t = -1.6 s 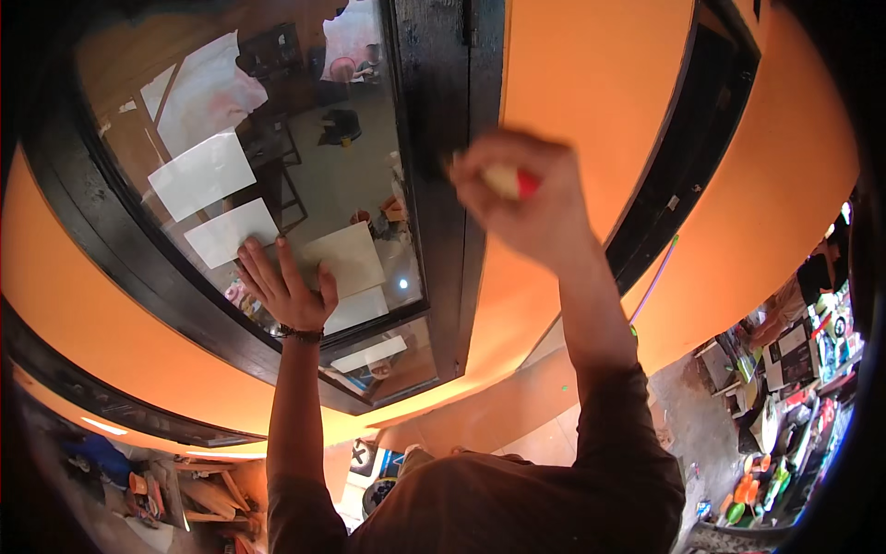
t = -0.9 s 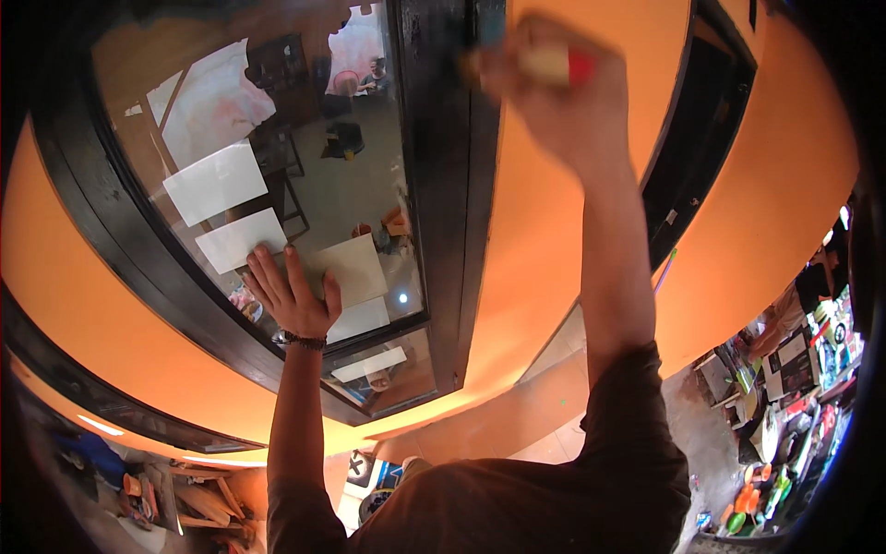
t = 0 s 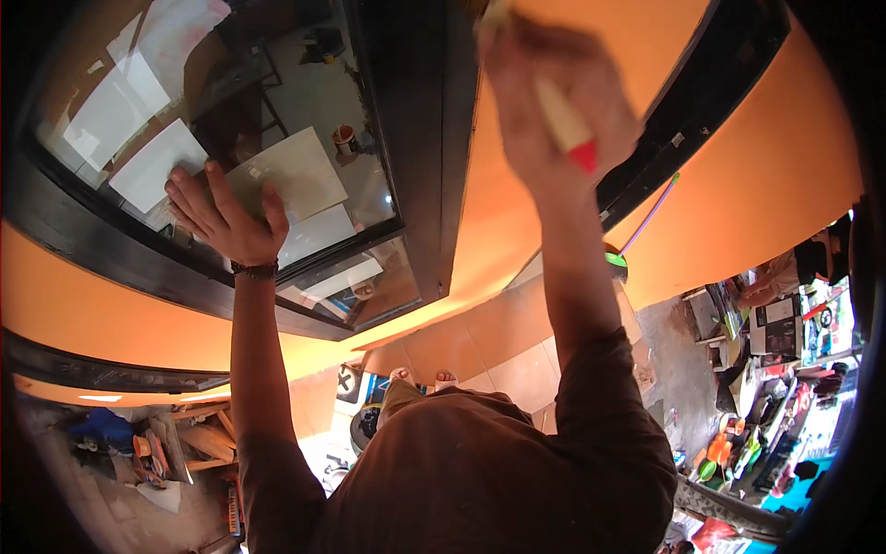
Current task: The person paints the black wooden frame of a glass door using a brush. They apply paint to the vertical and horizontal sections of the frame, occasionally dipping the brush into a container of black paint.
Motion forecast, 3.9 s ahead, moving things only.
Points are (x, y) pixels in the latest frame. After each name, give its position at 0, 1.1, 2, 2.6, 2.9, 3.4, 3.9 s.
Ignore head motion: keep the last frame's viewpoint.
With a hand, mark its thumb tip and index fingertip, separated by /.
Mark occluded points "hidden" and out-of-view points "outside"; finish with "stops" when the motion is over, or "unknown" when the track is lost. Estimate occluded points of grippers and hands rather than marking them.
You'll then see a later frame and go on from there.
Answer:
wooden paintbrush with red tip: (543, 91) (454, 189) (433, 216) (514, 73) (458, 224) (470, 211) (466, 202)
right hand: (494, 48)/(511, 50) (435, 176)/(442, 181) (422, 204)/(429, 201) (453, 48)/(471, 46) (449, 211)/(452, 211) (462, 189)/(468, 193) (451, 185)/(456, 184)

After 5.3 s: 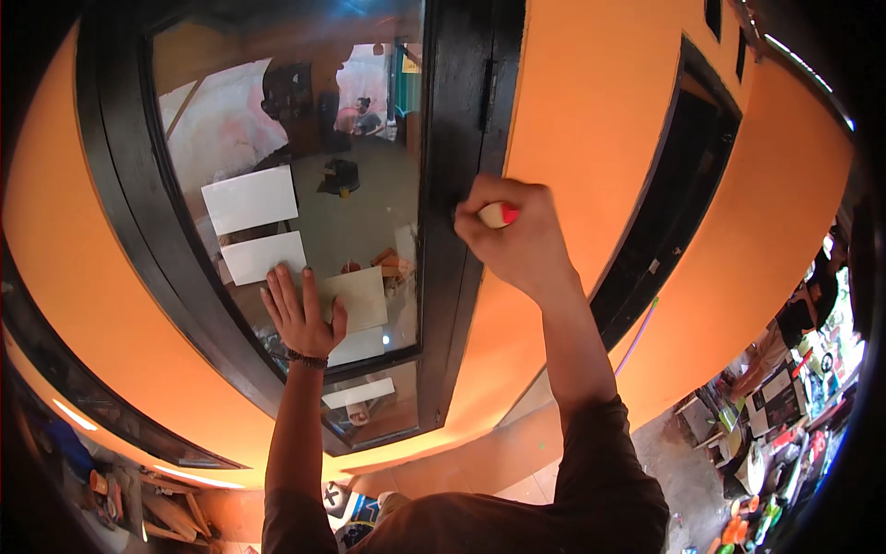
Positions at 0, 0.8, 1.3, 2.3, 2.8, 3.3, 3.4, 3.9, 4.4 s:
wooden paintbrush with red tip: (491, 215) outside (502, 396) (425, 482) (394, 485) (430, 509) (435, 512) (460, 507) (448, 501)
left hand: (333, 295)/(305, 264) (339, 294)/(312, 263) (350, 289)/(327, 253) (408, 551)/outside (407, 535)/(405, 544) (413, 546)/(412, 547) (415, 552)/(415, 553) outside (436, 547)/(438, 550)
right hand: (470, 182)/(482, 182) outside (503, 385)/(504, 380) (423, 478)/(421, 476) (390, 485)/(389, 483) (428, 506)/(426, 505) (433, 510)/(430, 509) (458, 504)/(455, 505) (447, 498)/(442, 497)

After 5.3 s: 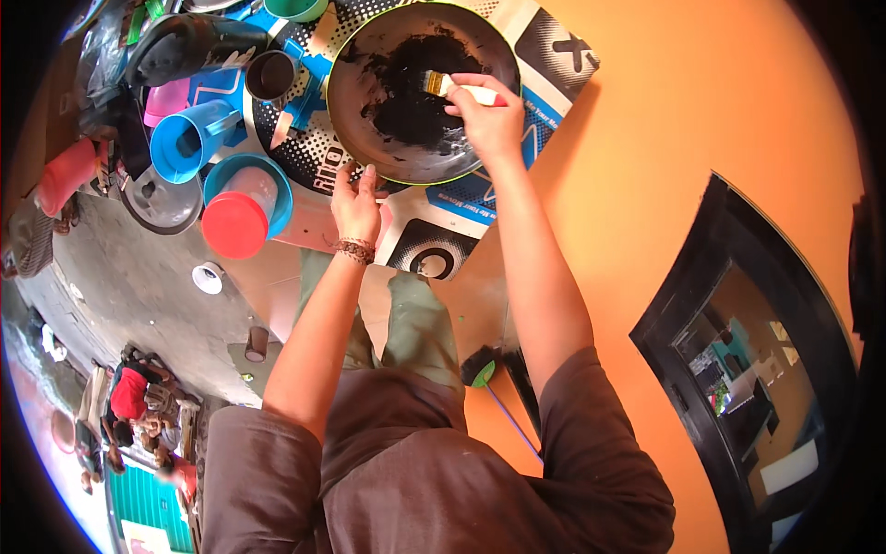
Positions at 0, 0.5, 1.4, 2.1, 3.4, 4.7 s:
wooden paintbrush with red tip: (460, 89) (477, 78) (436, 118) (519, 135) (705, 466) hidden
left hand: (371, 164)/(362, 161) (369, 168)/(363, 162) (370, 166)/(365, 163) (388, 207)/(371, 201) (550, 272)/(539, 264) (753, 388)/(776, 388)
right hand: (454, 85)/(453, 78) (477, 76)/(476, 69) (435, 126)/(429, 112) (548, 144)/(539, 138) (697, 470)/(705, 471) unknown

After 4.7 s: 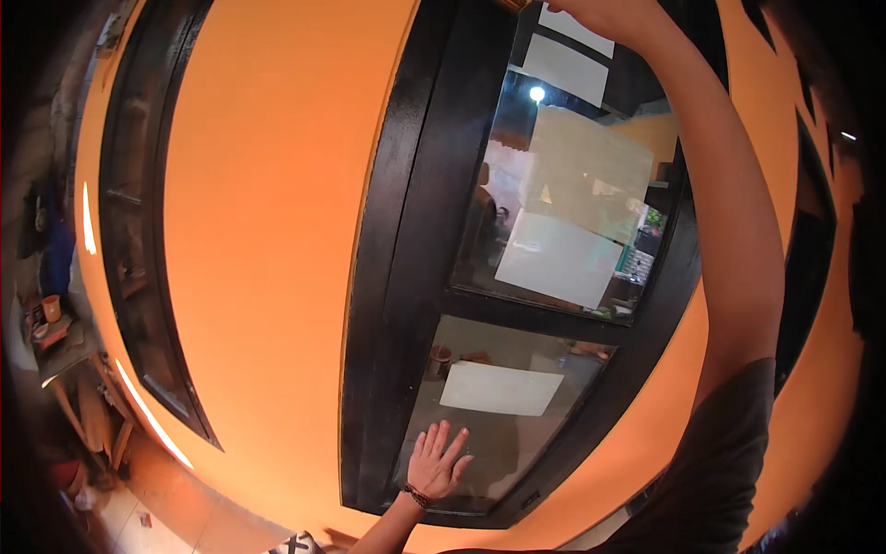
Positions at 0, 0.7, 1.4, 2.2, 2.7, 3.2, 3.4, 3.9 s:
wooden paintbrush with red tip: (523, 3) hidden hidden (533, 28) (534, 63) (494, 128) (560, 12) (554, 2)
right hand: outside outside outside (521, 9)/(531, 22) (500, 62)/(514, 70) (474, 102)/(489, 107) (526, 13)/(540, 23) outside

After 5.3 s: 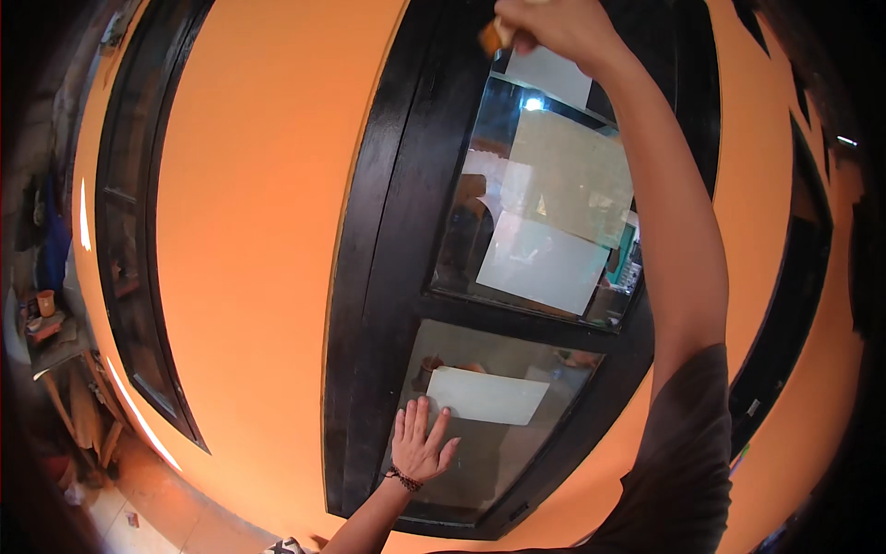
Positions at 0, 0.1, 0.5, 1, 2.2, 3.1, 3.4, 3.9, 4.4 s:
wooden paintbrush with red tip: (512, 19) (519, 39) (541, 60) (526, 43) (486, 129) (487, 64) (488, 49) (496, 26) outside
right hand: outside/(530, 10) (519, 8)/(529, 18) (519, 64)/(530, 63) (515, 47)/(520, 46) (495, 130)/(478, 119) (471, 42)/(482, 49) (466, 44)/(477, 48) (478, 20)/(487, 24) outside

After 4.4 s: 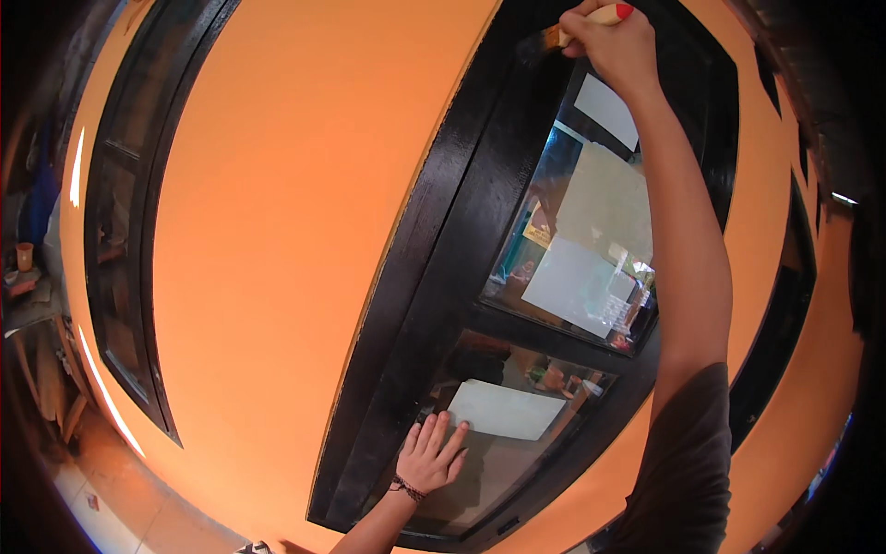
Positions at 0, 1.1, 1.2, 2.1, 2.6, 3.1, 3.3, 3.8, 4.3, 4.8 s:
wooden paintbrush with red tip: (580, 26) (598, 114) (565, 173) (542, 202) (534, 283) (498, 302) (578, 130) (528, 173) (550, 161) (608, 112)
right hand: (569, 20)/(573, 25) (570, 108)/(578, 107) (551, 181)/(558, 170) (549, 186)/(560, 188) (521, 290)/(526, 275) (503, 280)/(501, 275) (551, 148)/(559, 136) (509, 182)/(508, 175) (526, 139)/(543, 143) (568, 103)/(582, 114)

